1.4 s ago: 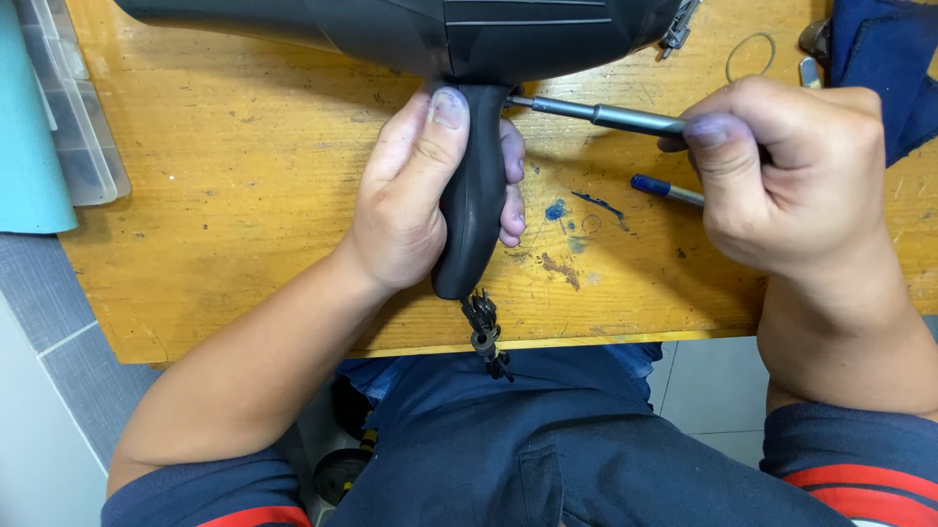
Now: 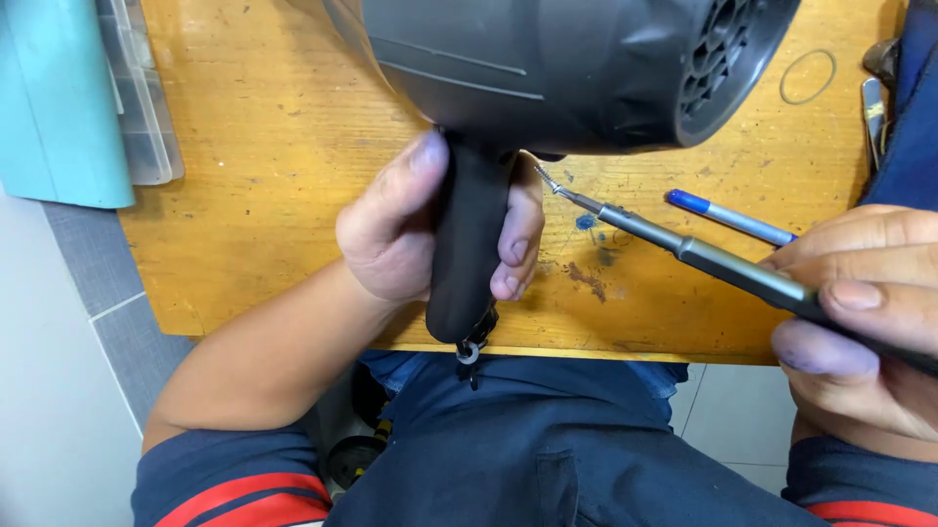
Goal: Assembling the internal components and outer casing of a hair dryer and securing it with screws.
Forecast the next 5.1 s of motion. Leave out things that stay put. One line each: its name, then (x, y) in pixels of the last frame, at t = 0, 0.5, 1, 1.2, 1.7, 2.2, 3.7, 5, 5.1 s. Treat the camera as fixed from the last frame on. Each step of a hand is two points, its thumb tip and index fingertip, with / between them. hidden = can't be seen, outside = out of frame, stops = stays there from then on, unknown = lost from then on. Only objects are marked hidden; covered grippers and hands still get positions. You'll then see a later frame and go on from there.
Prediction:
black hair dryer: (498, 88) (495, 99) (493, 111) (493, 107) (492, 98) (505, 95) (512, 83) (508, 68) (509, 68)
gray precision screwdriver: (755, 278) (742, 286) (737, 292) (738, 290) (743, 279) (749, 262) (716, 218) (696, 162) (695, 165)
small silver screw: (548, 180) (543, 198) (537, 207) (538, 207) (548, 200) (552, 169) hidden hidden hidden
left hand: (441, 150)/(541, 146) (518, 203)/(542, 187) (524, 212)/(545, 187) (527, 208)/(538, 193) (536, 203)/(554, 182) (554, 211)/(566, 191) (563, 189)/(560, 201) (559, 161)/(552, 195) (557, 163)/(554, 194)
right hand: (785, 340)/(838, 292) (779, 354)/(822, 302) (769, 366)/(802, 304) (769, 359)/(801, 307) (773, 346)/(805, 287) (781, 321)/(817, 273) (720, 252)/(751, 196) (737, 179)/(767, 149) (756, 166)/(751, 188)

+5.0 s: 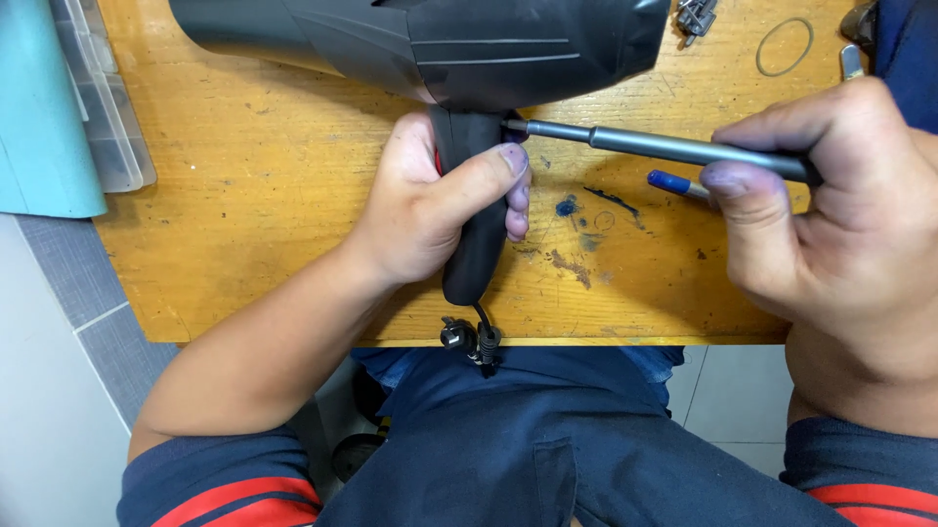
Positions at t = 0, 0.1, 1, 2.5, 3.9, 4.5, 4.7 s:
black hair dryer: (466, 62) (467, 61) (472, 31) (484, 30) (502, 30) (519, 23) (517, 21)
gray precision screwdriver: (667, 148) (665, 151) (681, 104) (660, 104) (661, 128) (664, 147) (656, 138)
left hand: (524, 154)/(521, 189) (522, 156)/(523, 187) (441, 90)/(521, 120) (458, 93)/(526, 119) (480, 102)/(523, 127) (499, 98)/(542, 133) (495, 95)/(540, 134)
right hand: (707, 164)/(739, 131) (724, 149)/(723, 171) (705, 129)/(743, 81) (677, 114)/(698, 102) (659, 94)/(636, 150) (651, 152)/(658, 150) (661, 141)/(668, 125)

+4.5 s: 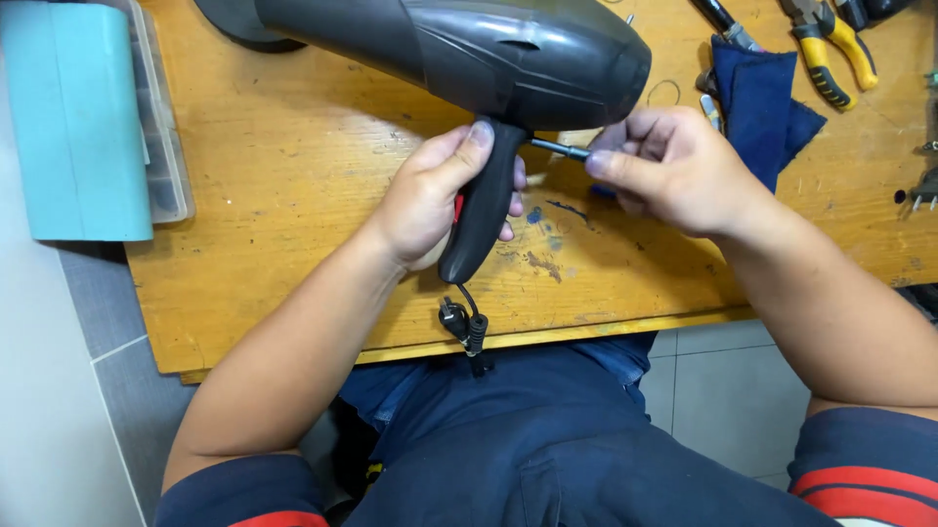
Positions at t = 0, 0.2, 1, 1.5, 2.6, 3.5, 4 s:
gray precision screwdriver: (598, 158) (592, 154) (594, 171) (597, 176) (589, 178) (594, 175) (602, 167)
right hand: (590, 161)/(594, 162) (596, 156)/(598, 144) (590, 179)/(597, 158) (587, 186)/(594, 164) (598, 184)/(599, 171) (608, 190)/(609, 161) (609, 181)/(625, 163)

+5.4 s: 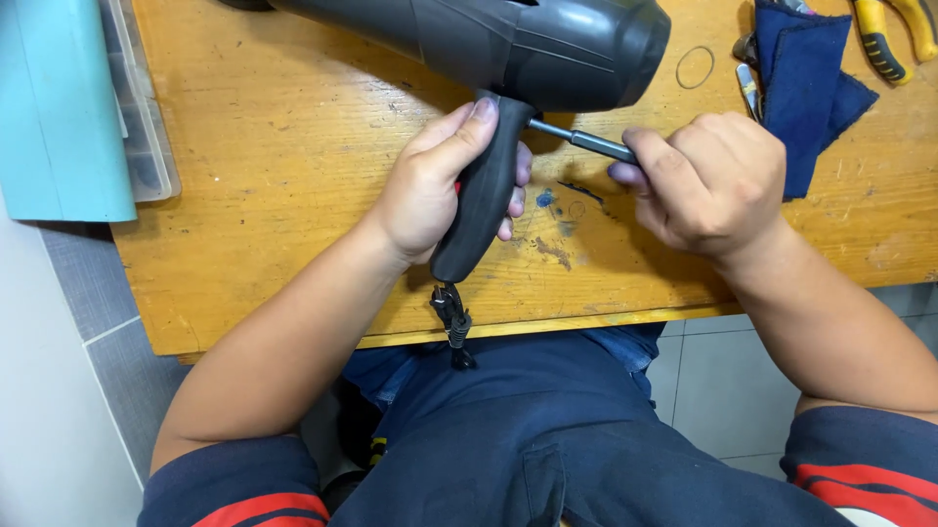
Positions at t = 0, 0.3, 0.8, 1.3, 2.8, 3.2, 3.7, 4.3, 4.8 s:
black hair dryer: (506, 56) (529, 62) (522, 5) (528, 12) outside (517, 1) (534, 28) (504, 30) outside
gray precision screwdriver: (608, 148) (621, 151) (778, 37) (707, 72) (717, 84) stops
left hand: (489, 107)/(519, 136) (510, 132)/(526, 152) (473, 93)/(518, 97) (505, 130)/(523, 77) (502, 91)/(533, 52) (526, 99)/(545, 96) (542, 110)/(545, 74) (519, 105)/(520, 146) (513, 89)/(489, 34)
right hand: (621, 164)/(632, 133) (647, 149)/(619, 177) (801, 62)/(791, 57) (734, 95)/(745, 60) (550, 146)/(543, 105) (548, 143)/(541, 106) (555, 144)/(540, 116) (563, 158)/(539, 114) (517, 244)/(554, 123)

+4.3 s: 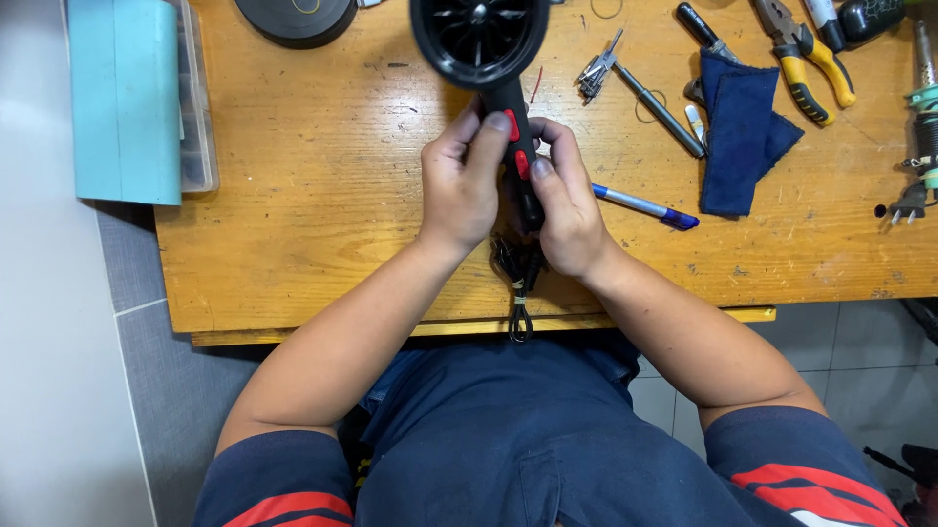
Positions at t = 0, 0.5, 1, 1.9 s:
black hair dryer: (491, 62) (477, 22) outside (670, 34)
left hand: (501, 118)/(503, 152) (499, 109)/(482, 68) (510, 91)/(462, 27) (629, 148)/(630, 73)
right hand: (537, 162)/(520, 130) (500, 234)/(533, 138) (705, 251)/(652, 141) (651, 147)/(649, 57)

